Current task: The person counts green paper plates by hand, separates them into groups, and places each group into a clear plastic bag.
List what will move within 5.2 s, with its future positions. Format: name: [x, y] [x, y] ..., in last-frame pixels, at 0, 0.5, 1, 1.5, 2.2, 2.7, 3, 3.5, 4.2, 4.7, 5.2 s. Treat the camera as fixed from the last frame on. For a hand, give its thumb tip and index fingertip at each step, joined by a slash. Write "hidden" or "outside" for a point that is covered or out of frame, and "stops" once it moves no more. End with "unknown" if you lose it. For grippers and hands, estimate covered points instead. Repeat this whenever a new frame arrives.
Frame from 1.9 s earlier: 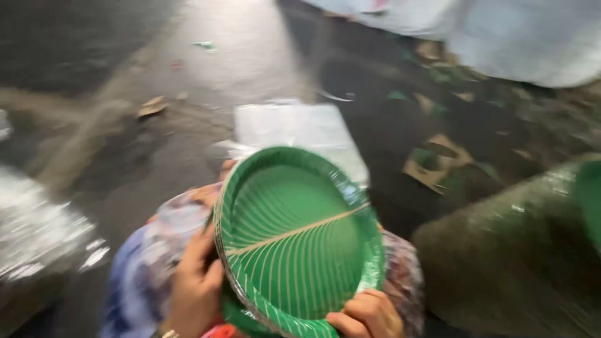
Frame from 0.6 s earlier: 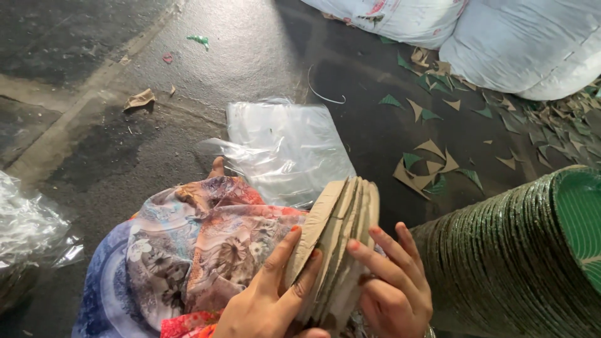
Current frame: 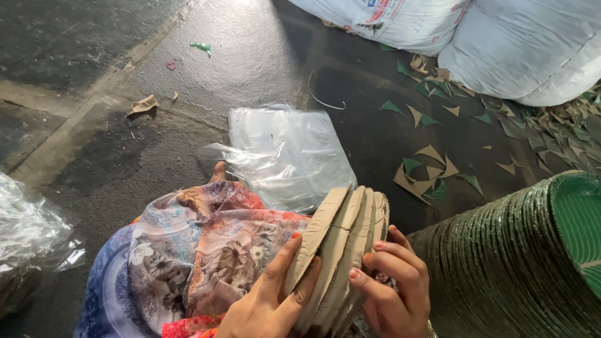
bunch of green paper plates: [338, 258] [300, 245] [176, 254] [130, 237] stops
clear plastic bag: [263, 169] [263, 169] [263, 169] [263, 169] [267, 95] [264, 65] [289, 88] [313, 75] [324, 85] [301, 103] [293, 105]
left hand: [299, 304]/[315, 263] [251, 288]/[254, 226] [82, 254]/[35, 212] [261, 157]/[263, 150] [255, 165]/[259, 158] [290, 173]/[295, 135] [279, 171]/[283, 164] [286, 157]/[280, 143] [288, 169]/[290, 163] [297, 171]/[288, 181] [299, 189]/[288, 184]
right hand: [357, 271]/[351, 270] [334, 276]/[344, 259] [392, 260]/[402, 246] [283, 206]/[289, 187] [305, 178]/[316, 167] [305, 171]/[297, 165] [331, 170]/[324, 163] [343, 163]/[342, 159] [302, 171]/[309, 154] [307, 171]/[306, 176] [295, 181]/[301, 158]

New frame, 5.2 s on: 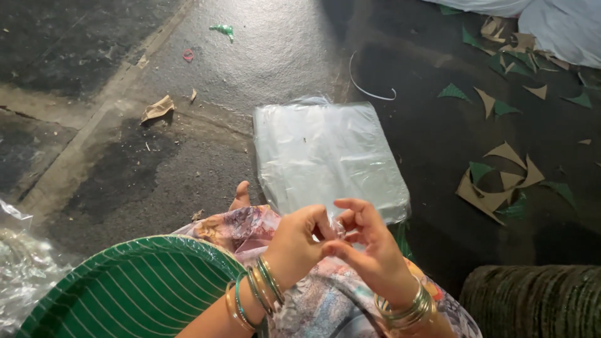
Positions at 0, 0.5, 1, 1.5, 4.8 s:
clear plastic bag: [324, 239] [325, 232] [336, 204] [249, 194] hidden
left hand: [336, 241]/[323, 236] [317, 216]/[324, 202] [257, 181]/[259, 167] [147, 211]/[171, 202] outside/[120, 298]
right hand: [331, 242]/[338, 207] [345, 224]/[345, 222] [419, 210]/[413, 174] [343, 209]/[317, 186] unknown

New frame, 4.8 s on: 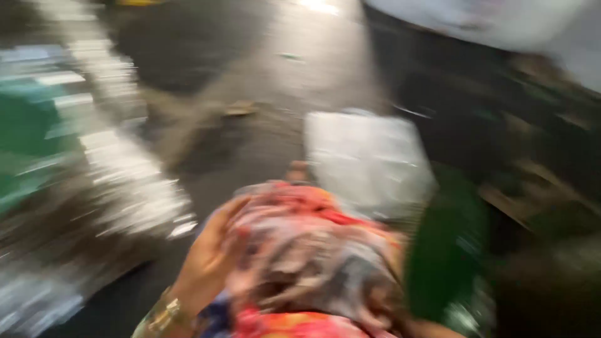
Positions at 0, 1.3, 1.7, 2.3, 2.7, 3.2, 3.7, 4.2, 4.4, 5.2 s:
bunch of green paper plates: hidden hidden [349, 298] [383, 292] [421, 299] [428, 303] [432, 305] [296, 273] [257, 267] [237, 229]
small bunch of green paper plates: hidden outside [476, 270] hidden hidden hidden hidden hidden hidden hidden

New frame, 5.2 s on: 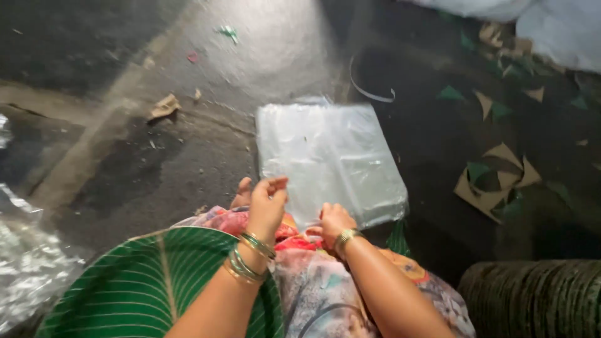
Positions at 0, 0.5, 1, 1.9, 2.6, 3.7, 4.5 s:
clear plastic bag: [329, 169] [318, 195] [293, 203] [285, 209] [313, 197] [317, 224] [327, 199]
left hand: [287, 191]/[289, 178] [296, 198]/[299, 172] [313, 204]/[326, 195] [296, 188]/[291, 194] [319, 202]/[326, 195] [316, 202]/[309, 201] [266, 175]/[266, 160]
right hand: [310, 225]/[323, 215] [347, 192]/[346, 194] [353, 197]/[352, 198] [312, 228]/[315, 217] [332, 209]/[353, 188] [343, 207]/[344, 194] [392, 192]/[382, 171]

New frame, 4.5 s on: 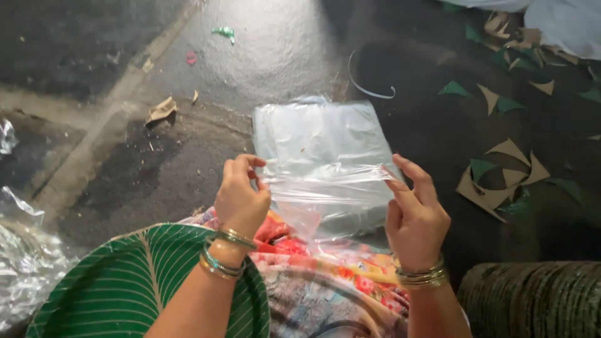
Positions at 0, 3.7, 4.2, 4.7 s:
right hand: [393, 195]/[382, 173] outside outside outside

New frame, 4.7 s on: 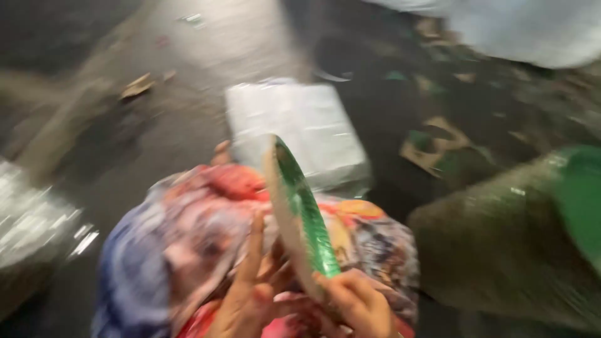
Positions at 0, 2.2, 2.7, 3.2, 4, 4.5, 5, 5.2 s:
bunch of green paper plates: [300, 221] hidden hidden [238, 225] [280, 246] [290, 255] [294, 260] [295, 262]
small bunch of green paper plates: hidden outside [596, 194] outside hidden hidden hidden hidden
right hand: [322, 311]/[313, 289] [575, 308]/[575, 275] [544, 239]/[560, 217] outside [316, 320]/[308, 316] [309, 280]/[317, 280] [316, 270]/[322, 272] [314, 270]/[300, 266]

